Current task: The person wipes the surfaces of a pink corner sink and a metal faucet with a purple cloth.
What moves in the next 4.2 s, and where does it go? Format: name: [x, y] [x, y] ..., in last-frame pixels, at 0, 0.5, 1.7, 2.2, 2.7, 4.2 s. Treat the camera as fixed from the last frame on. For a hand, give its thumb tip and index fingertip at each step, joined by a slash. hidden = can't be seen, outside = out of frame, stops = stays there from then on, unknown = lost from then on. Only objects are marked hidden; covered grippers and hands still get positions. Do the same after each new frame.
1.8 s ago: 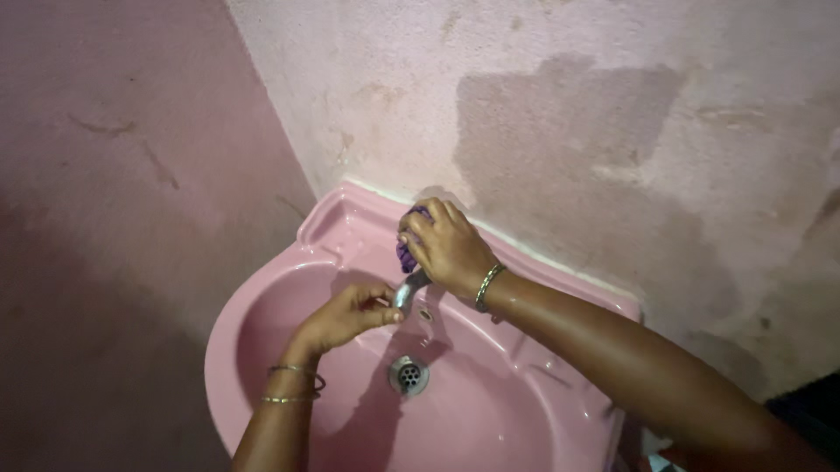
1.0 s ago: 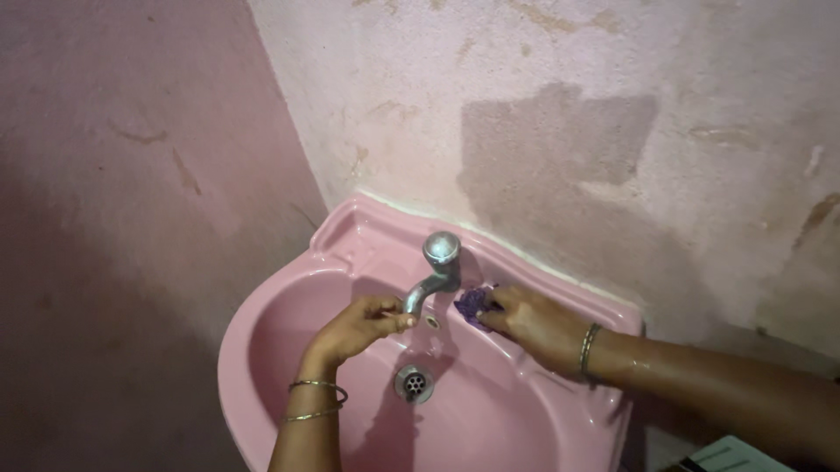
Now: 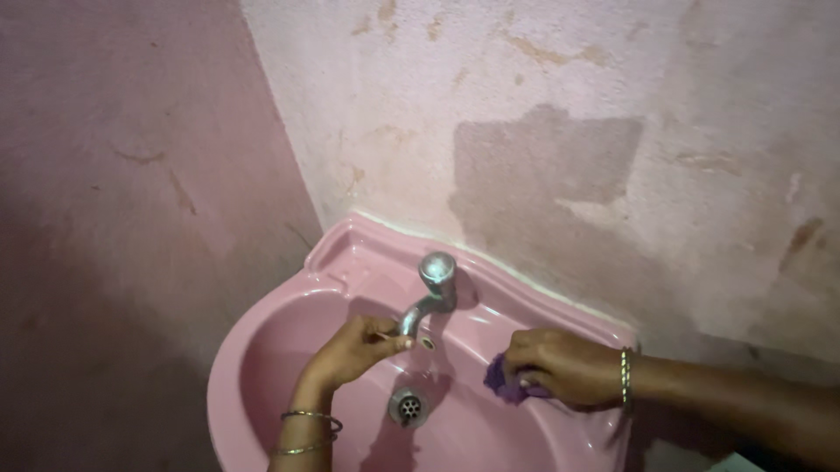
purple cloth: [508, 380] [478, 336] [391, 299] [407, 308] [477, 352] [512, 346]
left hand: [410, 345]/[411, 345] [393, 365]/[389, 332] [371, 352]/[376, 327] [369, 352]/[373, 326] [371, 357]/[377, 330] [378, 352]/[375, 323]
right hand: [520, 383]/[512, 380] [499, 382]/[460, 345] [399, 321]/[392, 272] [430, 338]/[408, 306] [480, 352]/[480, 344] [479, 382]/[473, 374]

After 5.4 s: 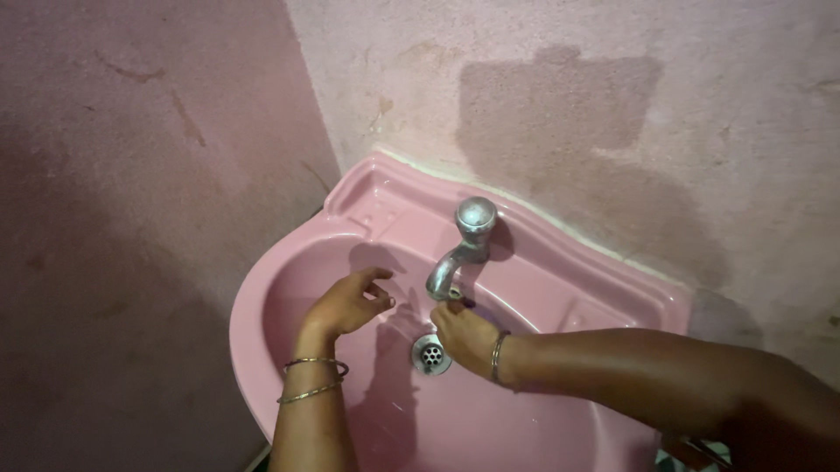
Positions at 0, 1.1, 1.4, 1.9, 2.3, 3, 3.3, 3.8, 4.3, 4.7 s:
purple cloth: hidden [405, 329] [365, 258] [392, 264] [418, 273] [353, 253] [403, 266] [447, 322] [381, 264] [404, 277]
left hand: [390, 303]/[388, 274] [385, 316]/[390, 303] [352, 265]/[348, 249] [389, 274]/[379, 251] [438, 293]/[416, 264] [352, 260]/[341, 245] [395, 273]/[392, 254] [443, 295]/[444, 276] [368, 266]/[362, 253] [397, 274]/[396, 268]
right hand: [463, 342]/[457, 323] [433, 321]/[426, 321] [458, 384]/[459, 374] [466, 419]/[474, 395] [473, 407]/[477, 405] [473, 415]/[458, 392] [467, 394]/[454, 374] [428, 283]/[425, 278] [431, 269]/[430, 269] [435, 272]/[429, 268]

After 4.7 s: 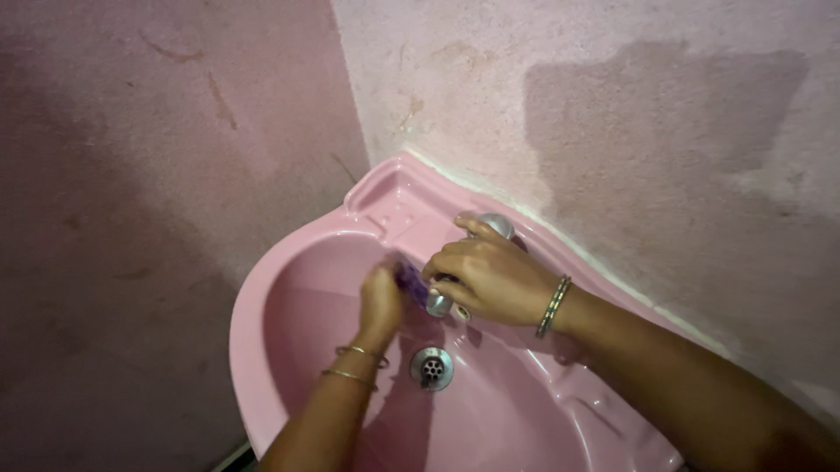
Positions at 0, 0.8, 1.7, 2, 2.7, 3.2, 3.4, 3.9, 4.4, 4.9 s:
purple cloth: [412, 283] [401, 296] [386, 257] [406, 267] [432, 295] [453, 317] [422, 277] [418, 282] [412, 276] [401, 255]
left hand: [405, 278]/[406, 273] [381, 282]/[380, 283] [371, 263]/[369, 245] [393, 269]/[392, 252] [449, 310]/[448, 292] [455, 309]/[449, 291] [413, 278]/[414, 265] [422, 283]/[423, 279] [420, 279]/[416, 271] [389, 257]/[383, 241]
right hand: [434, 288]/[430, 282] [439, 305]/[431, 283] [441, 311]/[430, 284] [442, 311]/[428, 285] [444, 312]/[431, 289] [445, 315]/[431, 287] [446, 316]/[437, 286] [446, 324]/[434, 285] stops

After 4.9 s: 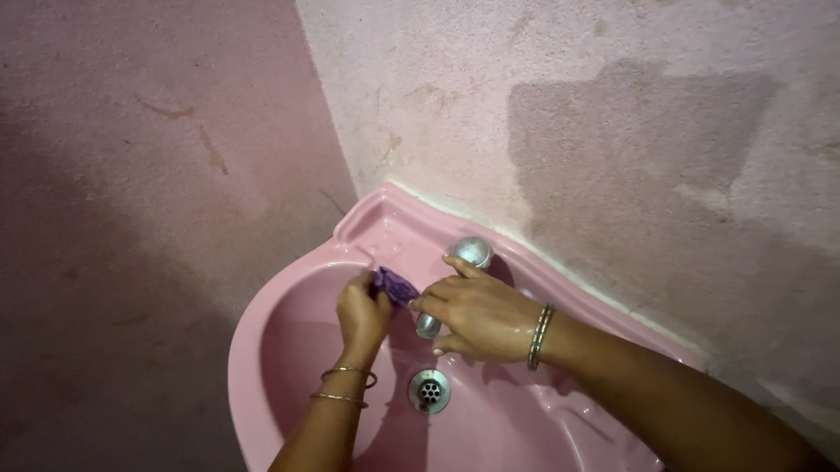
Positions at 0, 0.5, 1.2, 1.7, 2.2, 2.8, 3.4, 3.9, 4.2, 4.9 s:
purple cloth: [394, 286] [403, 308] [439, 353] [382, 324] [436, 392] [447, 439] [438, 400] [416, 331] [420, 342] [432, 371]
left hand: [382, 289]/[375, 274] [415, 312]/[419, 307] [445, 342]/[442, 319] [369, 320]/[364, 318] [424, 383]/[421, 370] [431, 419]/[433, 408] [426, 394]/[425, 384] [407, 340]/[399, 332] [452, 361]/[450, 356] [427, 370]/[440, 339]
right hand: [438, 353]/[416, 305] [440, 358]/[413, 308] [440, 361]/[412, 307] [443, 357]/[414, 308] [447, 357]/[415, 309] [449, 356]/[415, 307] [452, 357]/[421, 313] [453, 357]/[420, 308] [452, 359]/[420, 313] [427, 362]/[405, 327]

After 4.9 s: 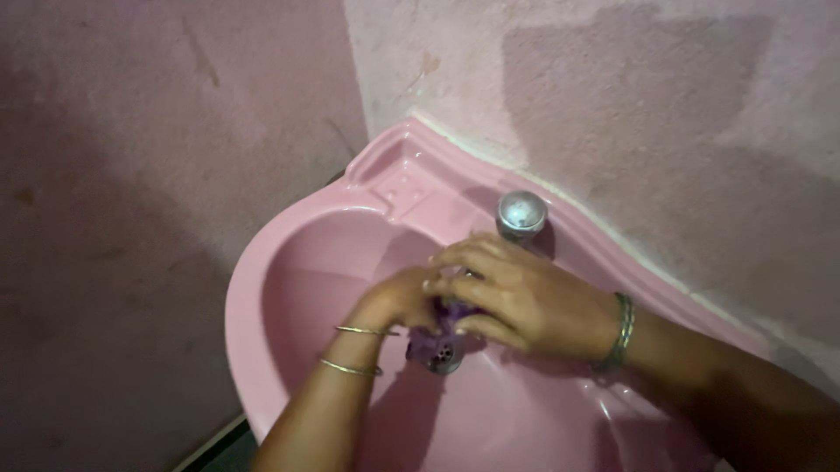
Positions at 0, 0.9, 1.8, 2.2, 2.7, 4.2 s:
purple cloth: [438, 333] [396, 380] [378, 396] [384, 309] [341, 370] [355, 331]
left hand: [434, 331]/[449, 299] [364, 234]/[359, 218] [343, 239]/[314, 226] [323, 233]/[301, 225] [293, 214]/[283, 206] [307, 229]/[300, 216]
right hand: [457, 336]/[433, 293] [422, 389]/[395, 365] [393, 402]/[378, 373] [405, 326]/[385, 299] [364, 373]/[344, 351] [375, 347]/[365, 333]

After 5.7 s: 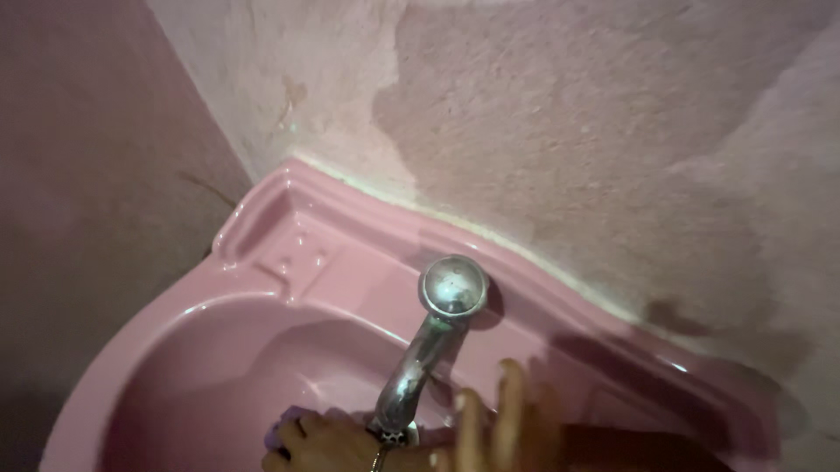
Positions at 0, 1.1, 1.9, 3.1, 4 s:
purple cloth: [287, 427] [291, 443] [285, 446] outside [295, 392]
left hand: [419, 362]/[378, 300] [471, 376]/[419, 308] [280, 336]/[181, 247] [170, 323]/[165, 292] [174, 315]/[168, 285]
right hand: outside outside/[286, 469] [306, 459]/[297, 443] outside/[268, 471] [321, 409]/[300, 389]

